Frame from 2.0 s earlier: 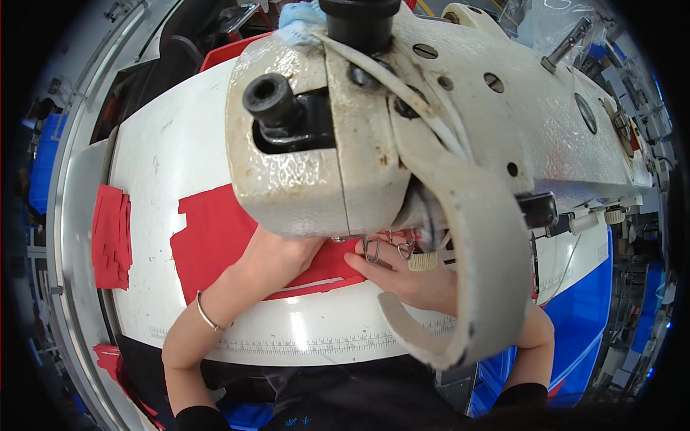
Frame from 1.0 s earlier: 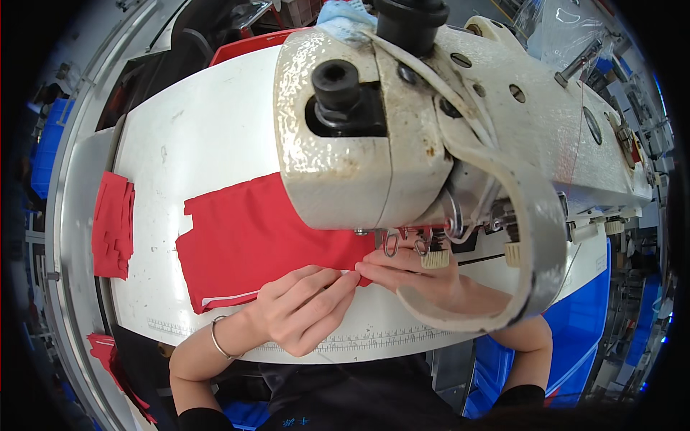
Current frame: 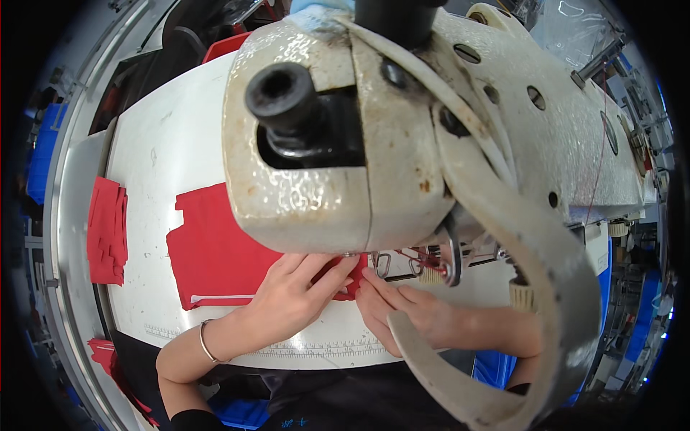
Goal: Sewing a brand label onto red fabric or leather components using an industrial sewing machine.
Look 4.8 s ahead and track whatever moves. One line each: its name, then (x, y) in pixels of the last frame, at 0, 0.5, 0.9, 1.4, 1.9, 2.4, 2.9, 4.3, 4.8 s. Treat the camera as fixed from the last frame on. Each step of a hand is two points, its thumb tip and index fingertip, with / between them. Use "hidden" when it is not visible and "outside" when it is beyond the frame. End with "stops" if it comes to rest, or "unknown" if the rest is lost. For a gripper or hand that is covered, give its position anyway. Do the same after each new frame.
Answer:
red fabric pouch with white trim: (250, 256) (211, 239) (203, 219) (202, 219) (199, 218) (199, 218) (197, 220) (220, 210) (243, 210)
left hand: (334, 293)/(345, 274) (325, 262)/(333, 248) (316, 245)/(329, 225) (313, 265)/(330, 251) (310, 267)/(332, 250) (310, 266)/(332, 249) (309, 255)/(325, 243) (311, 241)/(327, 229) (240, 286)/(244, 262)
right hand: (385, 317)/(370, 297) (373, 287)/(348, 273) (371, 269)/(356, 257) (371, 270)/(368, 261) (384, 262)/(380, 264) (380, 265)/(378, 266) (373, 271)/(370, 254) (389, 252)/(395, 251) (360, 321)/(331, 308)

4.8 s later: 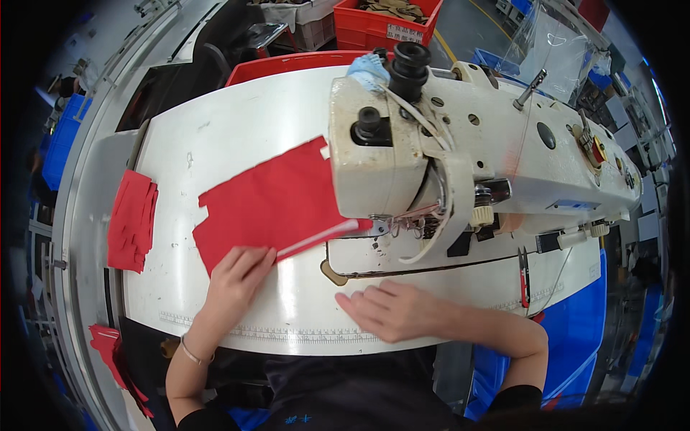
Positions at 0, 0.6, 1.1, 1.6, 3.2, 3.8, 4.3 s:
red fabric pouch with white trim: (275, 210) (277, 270) (280, 337) (308, 363) (288, 297) (303, 283) (304, 263)
left hand: (264, 276)/(271, 254) (277, 332)/(258, 325) (307, 353)/(304, 303) (210, 392)/(191, 358) (338, 272)/(340, 270) (346, 243)/(354, 223) (363, 212)/(376, 188)
right hand: (370, 311)/(346, 296) (286, 320)/(270, 289) (355, 363)/(365, 337) (357, 347)/(360, 332) (353, 324)/(340, 310) (380, 309)/(371, 291) (388, 281)/(376, 262)

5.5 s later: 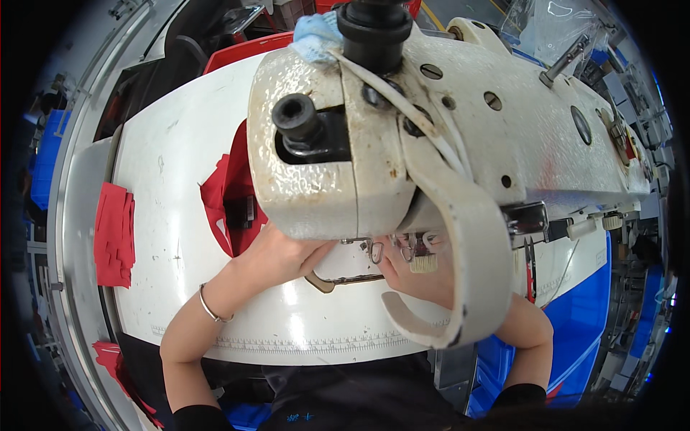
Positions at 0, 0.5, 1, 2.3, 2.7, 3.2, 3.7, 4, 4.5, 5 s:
red fabric pouch with white trim: (235, 194) (234, 189) (257, 181) (345, 421) (346, 416) (344, 418) (342, 422) (342, 422) (182, 376) (283, 295)
left hand: (330, 244)/(337, 232) (321, 240)/(329, 228) (226, 229)/(228, 224) (318, 397)/(313, 381) (329, 397)/(317, 388) (332, 400)/(326, 392) (316, 398)/(317, 385) (310, 396)/(313, 386) (193, 315)/(193, 301) (340, 262)/(337, 251)
right hand: (392, 261)/(388, 243) (380, 264)/(396, 264) (380, 268)/(366, 247) (367, 401)/(371, 385) (376, 398)/(376, 387) (370, 406)/(378, 390) (384, 405)/(380, 396) (387, 404)/(384, 395) (259, 388)/(245, 395) (365, 319)/(351, 304)

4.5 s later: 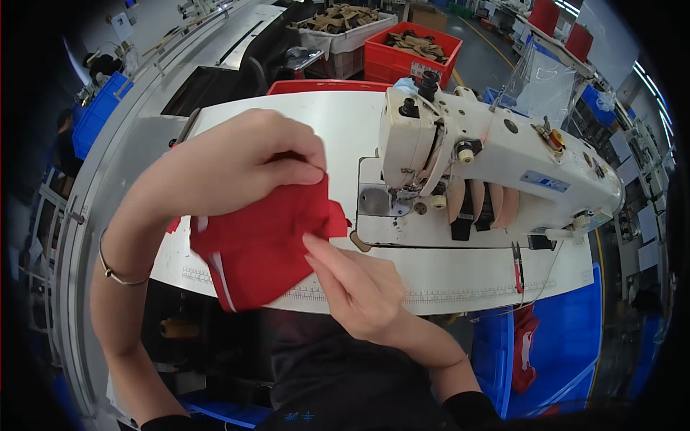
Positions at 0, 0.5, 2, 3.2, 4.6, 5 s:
red fabric pouch with white trim: (264, 239) (325, 253) (304, 223) (312, 178) (438, 325) (517, 356)
left hand: (308, 187)/(308, 182) (372, 236)/(371, 228) (354, 252)/(365, 235) (353, 218)/(365, 209) (333, 272)/(338, 250) (368, 294)/(377, 281)
right hand: (317, 269)/(322, 247) (384, 286)/(376, 270) (405, 281)/(400, 268) (402, 246)/(407, 244) (460, 349)/(478, 324) (493, 371)/(504, 349)

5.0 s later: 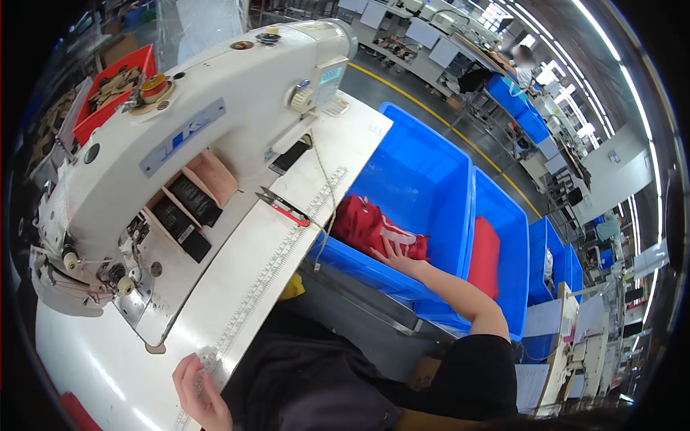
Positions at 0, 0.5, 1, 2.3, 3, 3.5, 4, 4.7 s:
red fabric pouch with white trim: (388, 235) (366, 229) stops
left hand: (202, 376)/(193, 361) (127, 396)/(123, 395) unknown
right hand: (384, 266)/(370, 245) (271, 311)/(261, 301) (233, 366)/(212, 353) (201, 406)/(170, 359) (218, 372)/(198, 374) (206, 372)/(187, 376) (204, 375)/(187, 379) (215, 377)/(202, 376)

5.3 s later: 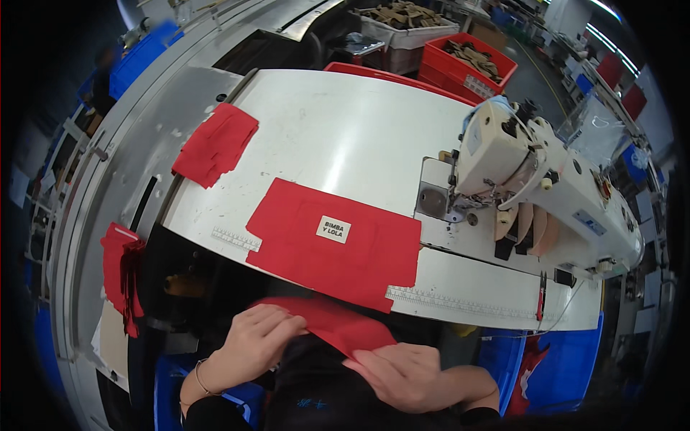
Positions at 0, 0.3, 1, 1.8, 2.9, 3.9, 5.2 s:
red fabric panel with white stripe: (334, 323) (385, 330) (335, 247) (358, 252) (357, 256) (359, 238) (349, 224)
left hand: (293, 328)/(296, 320) (332, 356)/(342, 317) (293, 198)/(288, 195) (409, 228)/(407, 230) (406, 234)/(411, 231) (423, 226)/(426, 221) (418, 233)/(416, 230)
right hand: (356, 359)/(363, 345) (377, 359)/(389, 351) (397, 228)/(408, 228) (417, 254)/(415, 243) (416, 247)/(408, 244) (432, 268)/(433, 260) (424, 277)/(428, 261)

